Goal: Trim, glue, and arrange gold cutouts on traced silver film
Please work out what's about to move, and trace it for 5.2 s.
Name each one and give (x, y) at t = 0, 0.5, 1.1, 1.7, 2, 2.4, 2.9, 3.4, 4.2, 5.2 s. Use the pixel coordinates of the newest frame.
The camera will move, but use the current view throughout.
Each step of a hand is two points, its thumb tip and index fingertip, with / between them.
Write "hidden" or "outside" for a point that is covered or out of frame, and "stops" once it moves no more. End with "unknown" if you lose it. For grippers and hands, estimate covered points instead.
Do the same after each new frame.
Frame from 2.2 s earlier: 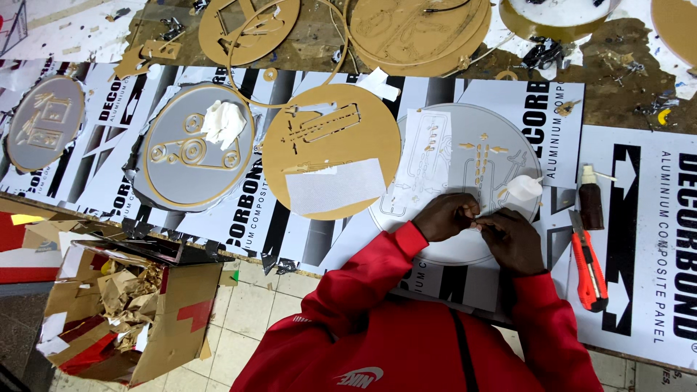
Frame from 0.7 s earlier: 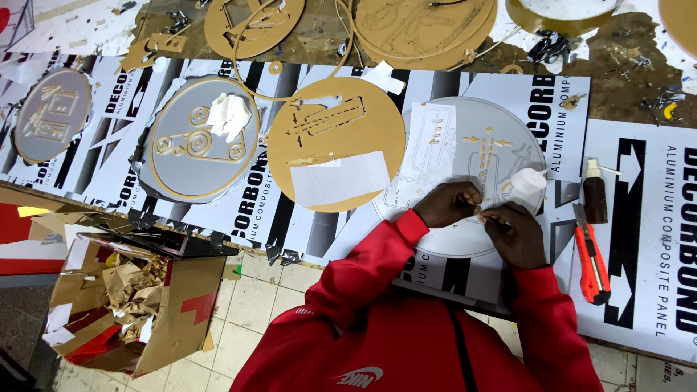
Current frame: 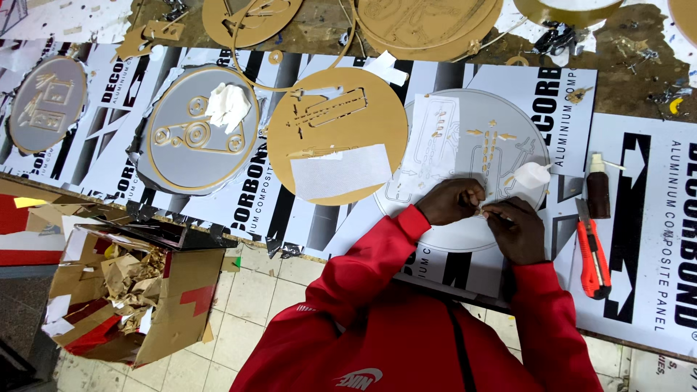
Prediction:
white paper template with traced design: (429, 145) (429, 145) (429, 145) (429, 145) (429, 145) (438, 154) (427, 160) (434, 157) (434, 159) (438, 161)
left hand: (478, 212)/(482, 201) (481, 213)/(483, 200) (480, 214)/(483, 201) (478, 194)/(477, 187) (450, 166)/(451, 163) (452, 175)/(458, 173) (435, 178)/(442, 177) (422, 164)/(423, 158) (435, 147)/(445, 143) (446, 146)/(445, 143)
right hand: (482, 212)/(483, 204) (482, 213)/(478, 205) (483, 212)/(479, 206) (487, 215)/(482, 210) (490, 214)/(484, 209) (463, 211)/(466, 186) (451, 198)/(449, 198) (458, 196)/(452, 194) (474, 207)/(471, 203) (464, 194)/(461, 187)

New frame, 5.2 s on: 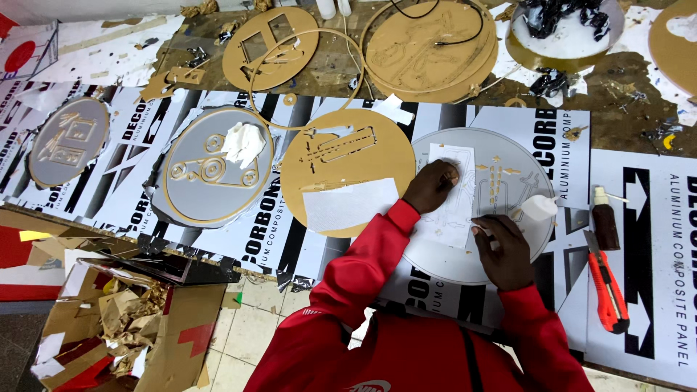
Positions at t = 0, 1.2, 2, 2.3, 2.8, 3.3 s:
white paper template with traced design: (448, 195) (460, 191) (454, 182) stops
left hand: (455, 180)/(455, 178) (441, 170)/(445, 166) (451, 195)/(455, 192) (450, 194)/(453, 191) (445, 187)/(447, 188) (442, 185)/(444, 186)
right hand: (478, 226)/(475, 220) (464, 222)/(466, 210) (474, 216)/(470, 210) (508, 218)/(499, 210) (582, 269)/(602, 256) (593, 276)/(621, 258)

